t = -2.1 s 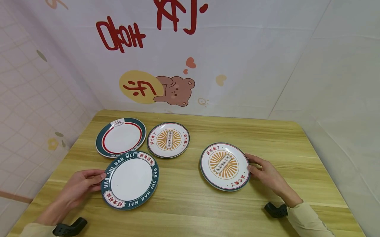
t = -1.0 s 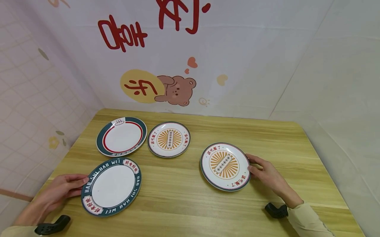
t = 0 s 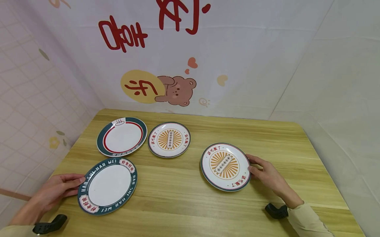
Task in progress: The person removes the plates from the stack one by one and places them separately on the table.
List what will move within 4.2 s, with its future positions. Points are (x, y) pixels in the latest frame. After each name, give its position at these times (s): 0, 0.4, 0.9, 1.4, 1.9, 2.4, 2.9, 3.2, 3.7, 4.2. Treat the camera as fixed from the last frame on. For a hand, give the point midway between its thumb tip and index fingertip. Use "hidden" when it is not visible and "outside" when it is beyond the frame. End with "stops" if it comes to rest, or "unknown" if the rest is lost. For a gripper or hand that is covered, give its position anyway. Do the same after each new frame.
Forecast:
left hand: (84, 180) (84, 175) (87, 161) (110, 157) (146, 159) (171, 163) (183, 162) (192, 165) (199, 166) (200, 168)

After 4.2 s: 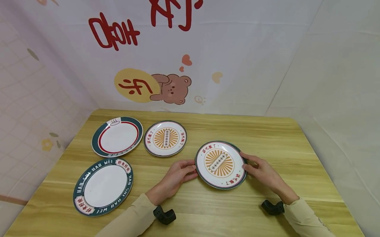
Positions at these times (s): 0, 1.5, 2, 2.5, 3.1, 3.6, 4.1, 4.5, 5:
white plate with orange sunburst: (220, 164) (218, 167) (217, 168) (213, 171) (207, 174) (202, 175) (196, 177) (190, 180) (185, 181)
left hand: (197, 166) (196, 167) (193, 166) (188, 167) (182, 168) (177, 168) (171, 169) (165, 170) (160, 171)

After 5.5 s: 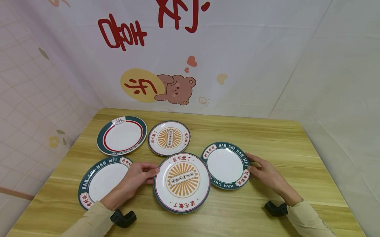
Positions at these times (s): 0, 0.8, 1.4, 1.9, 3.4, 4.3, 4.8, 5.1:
white plate with orange sunburst: (182, 182) (173, 185) (168, 186) stops
left hand: (159, 170) (151, 171) (147, 171) (147, 171) (171, 159) (195, 155) (198, 153) (201, 155)

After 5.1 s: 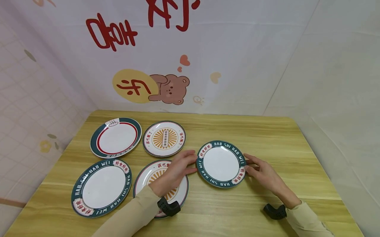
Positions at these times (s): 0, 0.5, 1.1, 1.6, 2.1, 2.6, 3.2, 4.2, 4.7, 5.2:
teal-rimmed plate with white lettering: (221, 164) (220, 163) (219, 164) (219, 165) (218, 165) (216, 163) (212, 151) (208, 135) (208, 130) (208, 127)
left hand: (196, 155) (196, 155) (197, 157) (198, 159) (196, 157) (193, 154) (190, 144) (187, 130) (187, 127) (189, 125)

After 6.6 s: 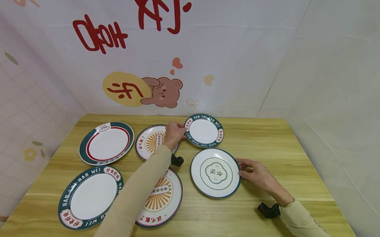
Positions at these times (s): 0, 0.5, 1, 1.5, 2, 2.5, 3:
white plate with flower outline and thin blue rim: (216, 172) (216, 172) (216, 172) (215, 173) (215, 174) (212, 180) (211, 184)
left hand: (185, 129) (187, 129) (186, 124) (183, 124) (169, 131) (159, 137) (152, 143)
right hand: (238, 167) (238, 167) (239, 166) (238, 165) (239, 167) (237, 172) (235, 177)

